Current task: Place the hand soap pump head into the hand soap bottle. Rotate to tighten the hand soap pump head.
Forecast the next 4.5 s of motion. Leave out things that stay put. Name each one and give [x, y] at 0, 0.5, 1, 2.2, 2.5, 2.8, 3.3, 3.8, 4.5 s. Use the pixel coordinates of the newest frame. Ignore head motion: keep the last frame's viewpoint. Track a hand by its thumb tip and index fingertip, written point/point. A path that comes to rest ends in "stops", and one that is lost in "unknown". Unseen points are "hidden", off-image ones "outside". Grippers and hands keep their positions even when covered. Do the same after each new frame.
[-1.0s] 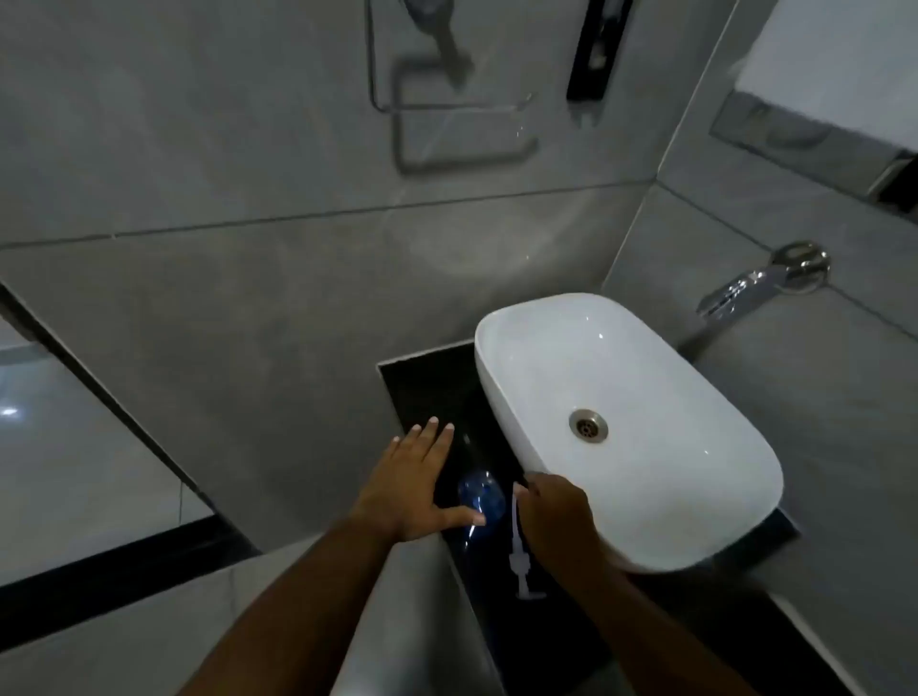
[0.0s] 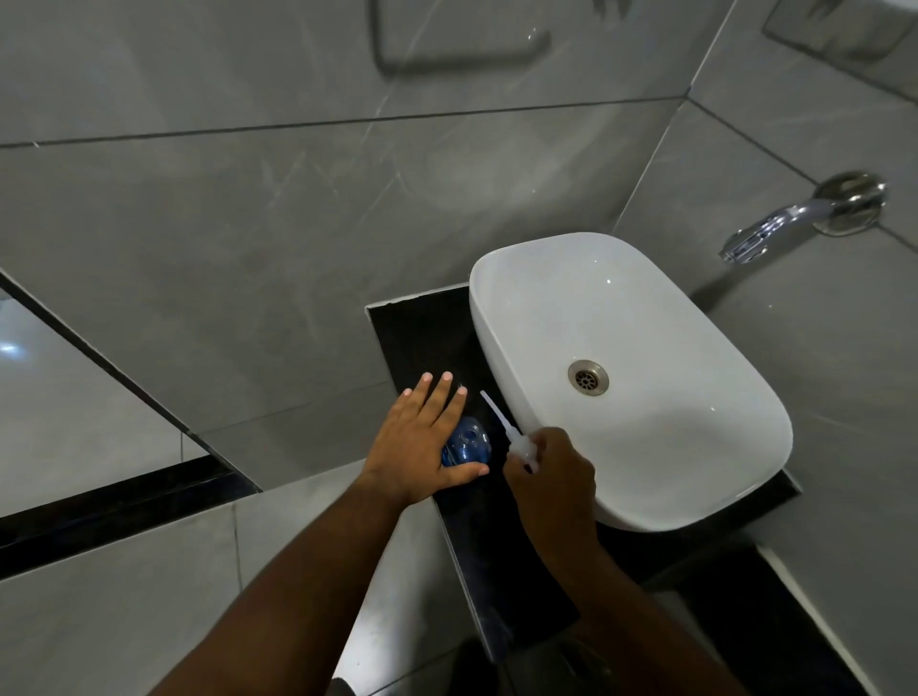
white soap pump head: [519, 443] [512, 409] [498, 405] [475, 429] stops
right hand: [511, 451]/[527, 442] [501, 415]/[506, 402] [476, 414]/[491, 381] [458, 439]/[473, 423] [465, 443]/[475, 436] [464, 442]/[465, 427] [464, 449]/[477, 431] [473, 437]/[479, 409] [469, 442]/[466, 427]

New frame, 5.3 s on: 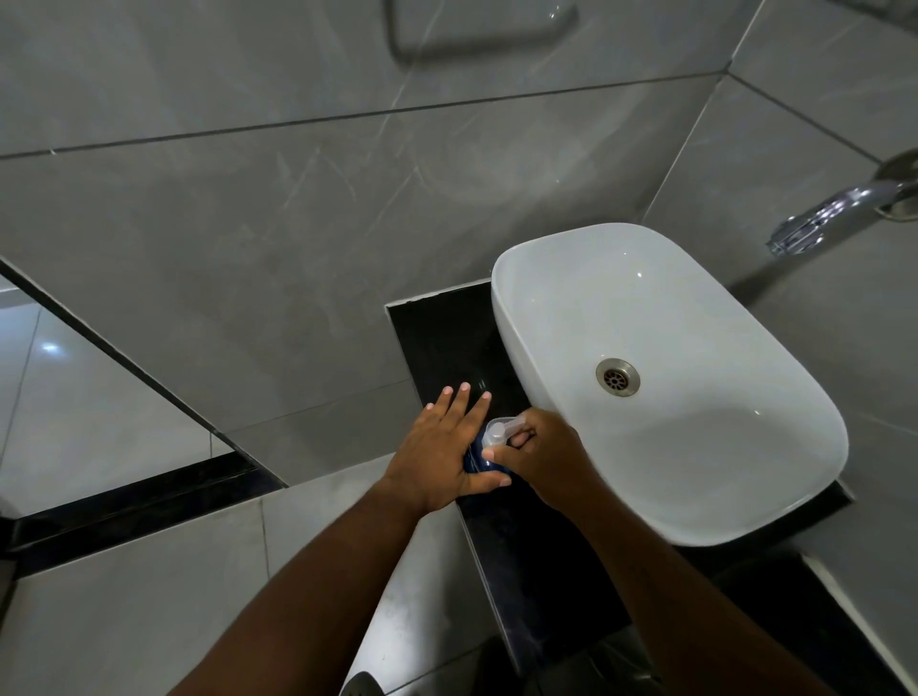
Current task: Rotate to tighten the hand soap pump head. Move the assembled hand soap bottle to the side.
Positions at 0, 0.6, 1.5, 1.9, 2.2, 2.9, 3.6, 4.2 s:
white soap pump head: [498, 432] [498, 439] [495, 436] [497, 437] [494, 437] [494, 440] [493, 435] [452, 354]
blue hand soap bottle: [483, 455] [484, 456] [481, 456] [483, 456] [481, 455] [487, 453] [487, 458] [445, 380]
left hand: [509, 474]/[485, 392] [511, 475]/[486, 391] [510, 473]/[486, 391] [511, 473]/[485, 392] [507, 469]/[485, 395] [512, 472]/[484, 395] [515, 486]/[473, 396] [465, 399]/[440, 353]
right hand: [487, 449]/[500, 430] [487, 447]/[494, 439] [482, 449]/[494, 431] [486, 436]/[501, 426] [482, 445]/[494, 428] [495, 442]/[496, 415] [495, 438]/[515, 408] [460, 372]/[454, 374]

